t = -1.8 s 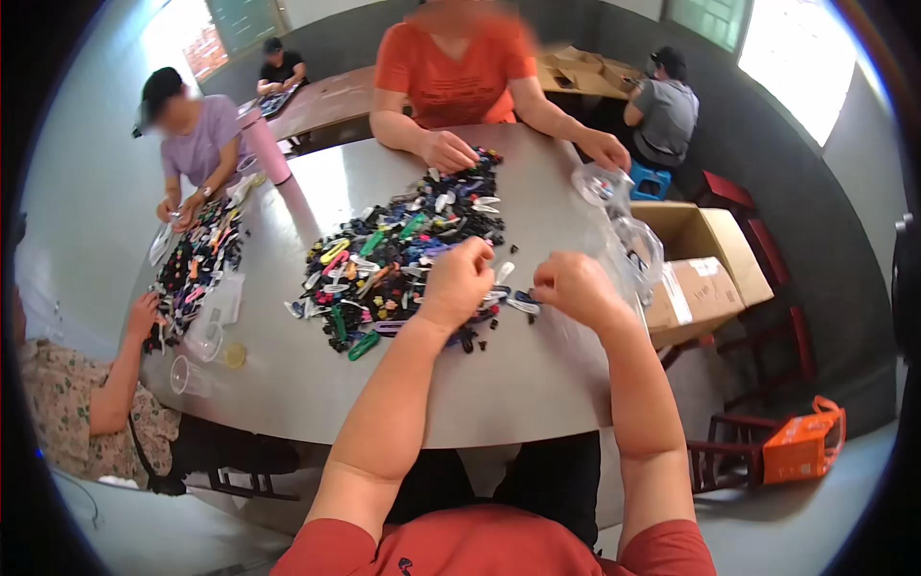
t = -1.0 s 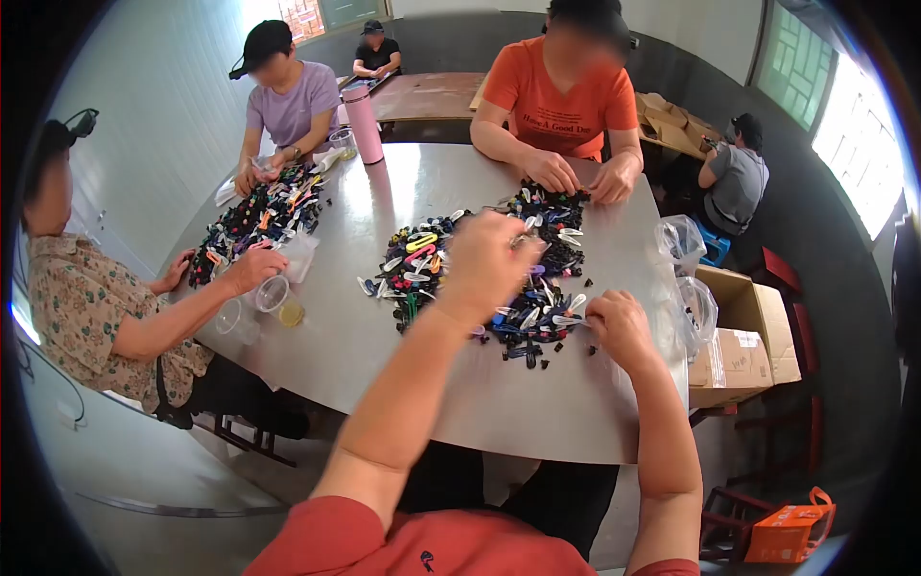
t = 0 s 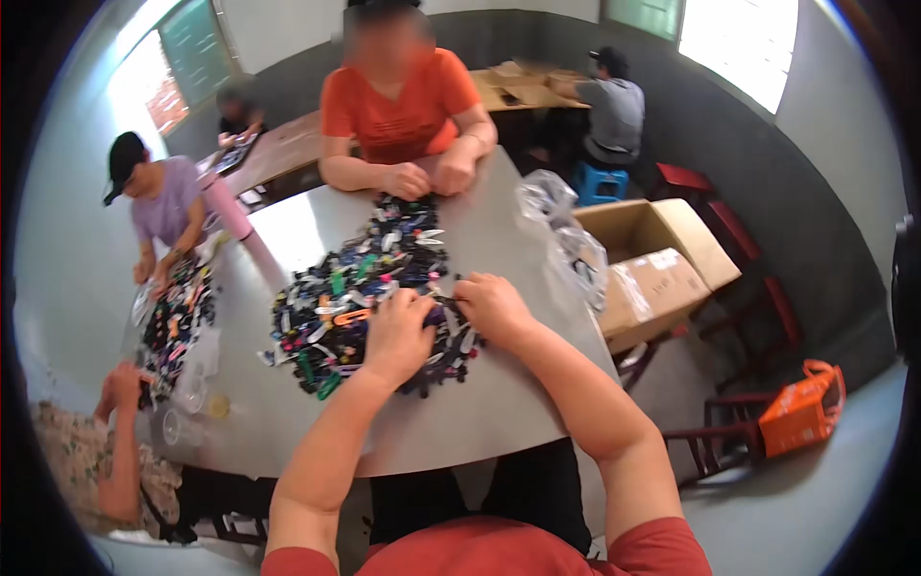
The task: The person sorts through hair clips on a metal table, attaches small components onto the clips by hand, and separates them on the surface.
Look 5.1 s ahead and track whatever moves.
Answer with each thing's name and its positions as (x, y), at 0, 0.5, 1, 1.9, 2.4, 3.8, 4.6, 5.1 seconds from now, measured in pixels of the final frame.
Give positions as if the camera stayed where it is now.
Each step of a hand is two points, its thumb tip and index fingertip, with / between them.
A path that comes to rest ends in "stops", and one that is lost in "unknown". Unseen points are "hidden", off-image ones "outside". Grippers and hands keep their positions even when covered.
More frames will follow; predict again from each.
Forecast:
pile of assorted hair clips: (367, 302) (369, 311) (351, 302) (361, 302) (356, 298) (356, 302) (347, 306) (343, 308)
left hand: (427, 328)/(429, 308) (435, 330)/(428, 300) (439, 342)/(431, 316) (479, 340)/(474, 334) (441, 338)/(439, 332) (521, 362)/(522, 324) (413, 283)/(411, 273) (360, 331)/(362, 309)
right hand: (461, 301)/(461, 299) (571, 236)/(573, 241) (485, 299)/(480, 293) (559, 248)/(558, 248) (476, 309)/(481, 306) (530, 249)/(524, 243) (529, 243)/(526, 238) (516, 249)/(510, 243)

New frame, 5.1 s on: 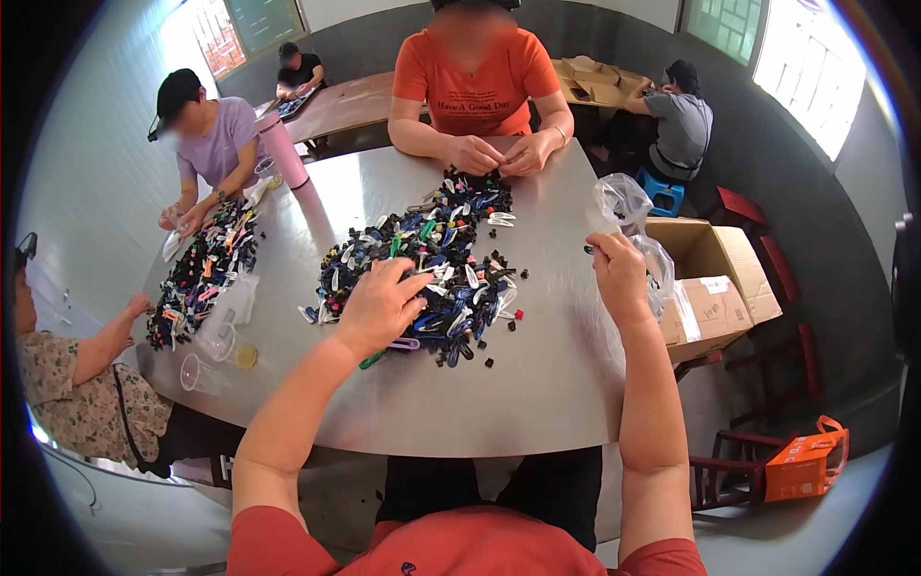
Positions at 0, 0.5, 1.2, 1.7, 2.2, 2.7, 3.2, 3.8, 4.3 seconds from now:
pile of assorted hair clips: (414, 276) (413, 272) (414, 270) (407, 274) (425, 283) (399, 278) (391, 265) (392, 274) (404, 273)
navy hair clip: (590, 249) (654, 252) (524, 273) hidden hidden hidden hidden hidden hidden
left hand: (424, 302)/(430, 280) (491, 267)/(494, 268) (519, 279)/(520, 277) (493, 266)/(491, 258) (372, 254)/(359, 233) (526, 355)/(532, 306) (497, 290)/(485, 262) (409, 287)/(408, 277) (401, 302)/(391, 287)
right hand: (597, 247)/(592, 240) (666, 251)/(663, 241) (532, 270)/(525, 273) (647, 251)/(650, 251) (535, 288)/(522, 279) (529, 292)/(531, 290) (540, 284)/(542, 278) stops

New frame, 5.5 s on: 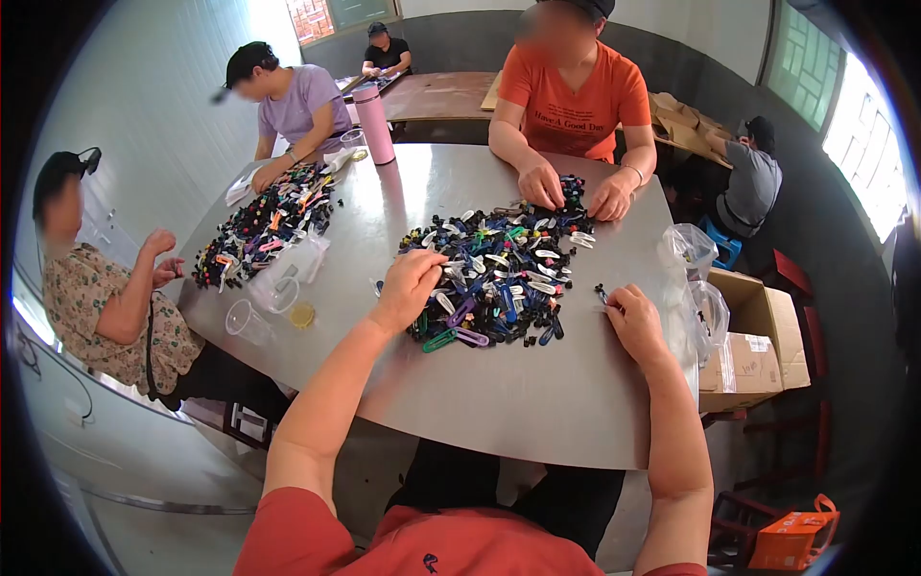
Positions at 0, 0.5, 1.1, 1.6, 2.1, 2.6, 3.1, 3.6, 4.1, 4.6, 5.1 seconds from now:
orange hair clip: hidden hidden hidden hidden hidden (471, 295) (471, 295) (464, 296) (463, 312) (510, 318) (569, 334)
left hand: (440, 273)/(442, 257) (512, 344)/(503, 277) (498, 258)/(488, 239) (485, 331)/(486, 292) (530, 324)/(526, 272) (569, 359)/(578, 302) (577, 318)/(578, 287) (459, 297)/(452, 295) (461, 319)/(452, 321) (513, 321)/(501, 327) (560, 342)/(563, 338)
right hand: (611, 309)/(613, 306) (610, 309)/(613, 305) (611, 308)/(613, 306) (614, 306)/(616, 302) (599, 313)/(600, 308) (616, 294)/(616, 294) (626, 295)/(628, 293) (622, 295)/(624, 293) (616, 302)/(616, 296) (721, 306)/(722, 304) (576, 338)/(571, 330)

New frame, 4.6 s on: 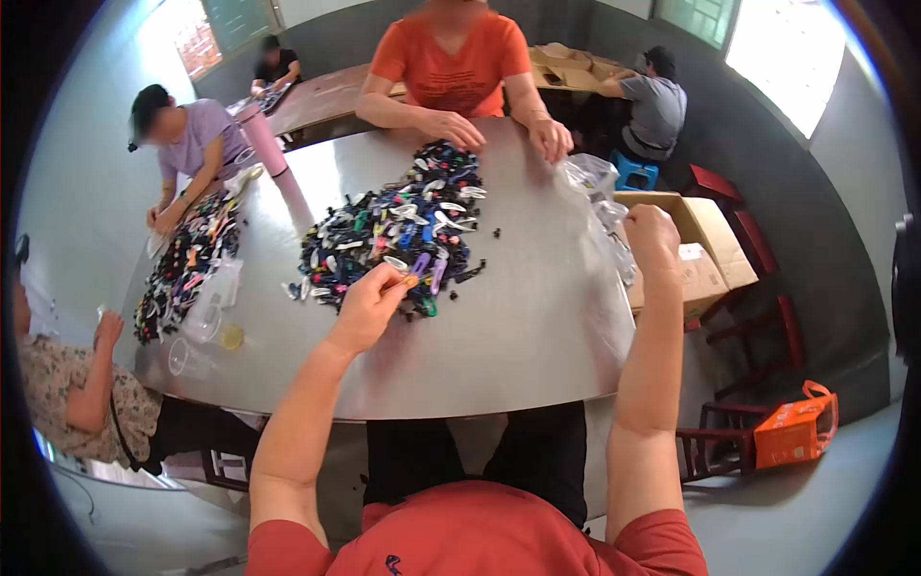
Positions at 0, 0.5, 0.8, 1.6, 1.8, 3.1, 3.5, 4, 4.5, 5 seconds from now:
orange hair clip: (407, 281) (466, 280) hidden hidden hidden hidden hidden hidden hidden hidden
light purple hair clip: (419, 265) (419, 265) (419, 265) (428, 251) (429, 242) (462, 246) hidden hidden hidden hidden
left hand: (411, 282)/(402, 291) (459, 289)/(462, 285) (410, 290)/(406, 284) (434, 262)/(429, 263) (430, 257)/(430, 253) (460, 265)/(458, 267) (475, 283)/(474, 272) (470, 277)/(470, 275) stops
right hand: (628, 219)/(630, 218) (472, 281)/(467, 275) (616, 214)/(621, 210) (468, 277)/(466, 276) (469, 277)/(463, 272) (475, 254)/(470, 239) (622, 186)/(625, 173) (604, 223)/(609, 221) (625, 198)/(625, 197) (658, 220)/(657, 220)

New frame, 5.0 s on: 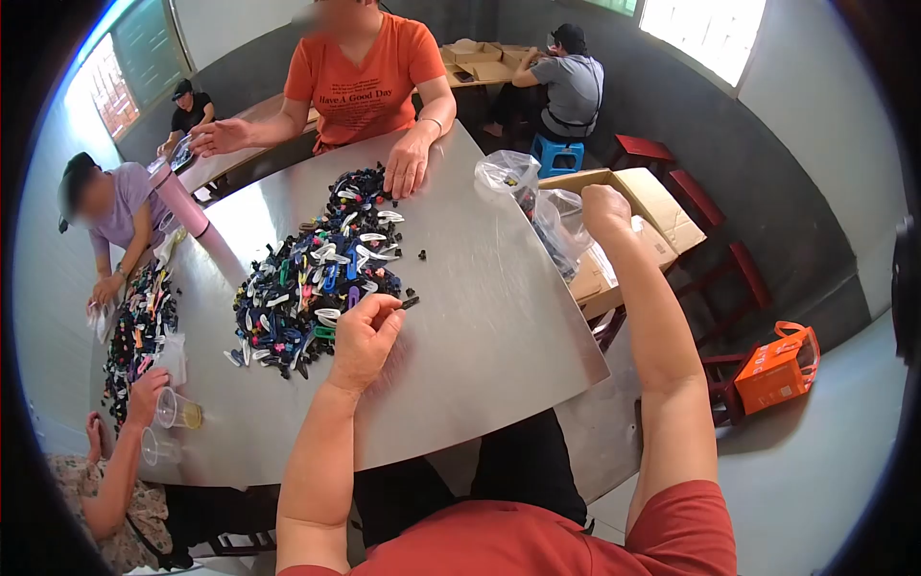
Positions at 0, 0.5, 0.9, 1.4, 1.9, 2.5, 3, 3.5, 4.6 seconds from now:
clear plastic bag: (564, 228) (554, 227) (534, 234) (544, 230) stops
dark purple hair clip: (353, 297) (353, 297) (353, 297) (362, 291) (364, 285) (361, 288) (359, 291) hidden (391, 306)
left hand: (399, 314)/(399, 308) (393, 311)/(390, 304) (319, 287)/(318, 285) (357, 310)/(347, 300) (380, 306)/(371, 308) (380, 303)/(379, 303) (355, 302)/(348, 297) (340, 292)/(337, 294) (366, 313)/(370, 313)
right hand: (590, 204)/(589, 205) (546, 223)/(555, 219) (524, 229)/(527, 223) (401, 306)/(400, 302) (531, 210)/(534, 209) (387, 296)/(386, 293) (412, 280)/(406, 282) (419, 275)/(417, 268) (397, 304)/(391, 288)

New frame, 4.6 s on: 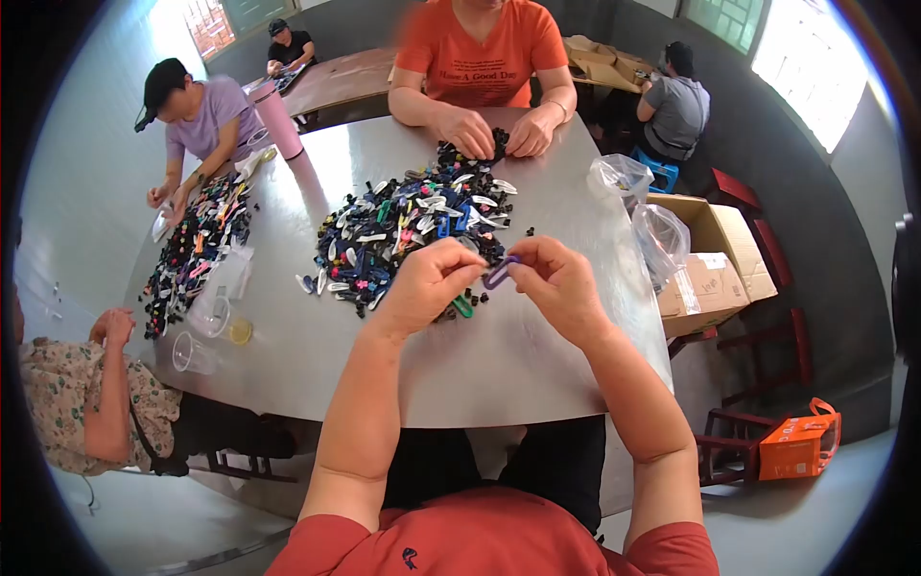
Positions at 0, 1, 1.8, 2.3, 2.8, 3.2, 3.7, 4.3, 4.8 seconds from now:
green hair clip: (462, 305) (462, 305) (505, 252) hidden hidden hidden hidden hidden hidden
left hand: (479, 272)/(483, 272) (459, 291)/(452, 283) (479, 274)/(484, 268) (445, 244)/(446, 240) (444, 244)/(446, 247) (429, 283)/(431, 281) (430, 287)/(425, 284) (389, 227)/(385, 219) (372, 232)/(366, 226)
right hand: (511, 271)/(509, 254) (673, 214)/(673, 215) (508, 246)/(506, 242) (656, 222)/(656, 220) (459, 259)/(458, 246) (664, 209)/(665, 210) (462, 311)/(460, 299) (450, 301)/(435, 287) (458, 308)/(448, 298)

